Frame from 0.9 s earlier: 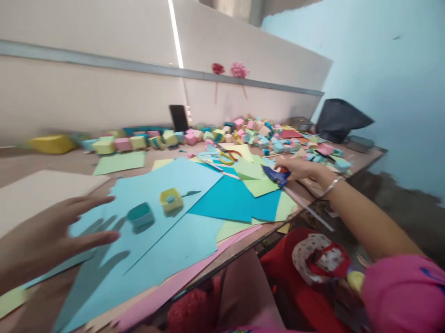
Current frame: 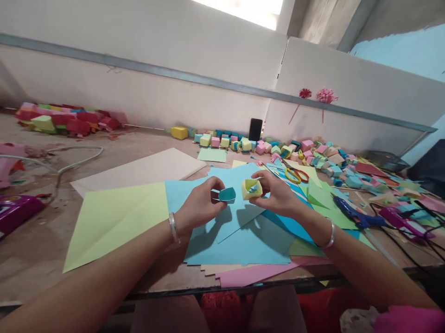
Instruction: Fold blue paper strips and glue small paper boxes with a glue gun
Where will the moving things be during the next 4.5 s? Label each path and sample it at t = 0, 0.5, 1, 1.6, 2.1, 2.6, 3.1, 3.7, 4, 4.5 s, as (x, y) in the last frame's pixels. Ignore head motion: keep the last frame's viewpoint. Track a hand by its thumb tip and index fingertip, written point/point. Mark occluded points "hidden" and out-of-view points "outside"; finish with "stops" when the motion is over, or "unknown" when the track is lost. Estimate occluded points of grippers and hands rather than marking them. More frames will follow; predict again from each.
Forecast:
small blue paper box: (227, 195) (231, 195) (229, 197) (236, 203) (232, 198) (231, 200) (233, 196) (234, 198) (231, 193) hidden
small yellow paper box: (252, 189) (249, 193) (250, 194) (250, 195) (248, 190) (244, 190) (246, 193) (249, 192) (247, 192) (239, 190)
left hand: (225, 204)/(224, 193) (237, 207)/(229, 194) (238, 208)/(232, 194) (244, 216)/(237, 196) (236, 206)/(233, 191) (236, 207)/(230, 199) (229, 204)/(244, 199) (234, 203)/(239, 198) (235, 202)/(240, 202) (237, 203)/(245, 195)
right hand: (251, 201)/(252, 182) (252, 201)/(249, 196) (251, 202)/(250, 198) (250, 198)/(245, 201) (247, 203)/(241, 204) (246, 205)/(240, 203) (247, 200)/(241, 188) (247, 198)/(240, 190) (248, 200)/(239, 191) (241, 209)/(235, 182)

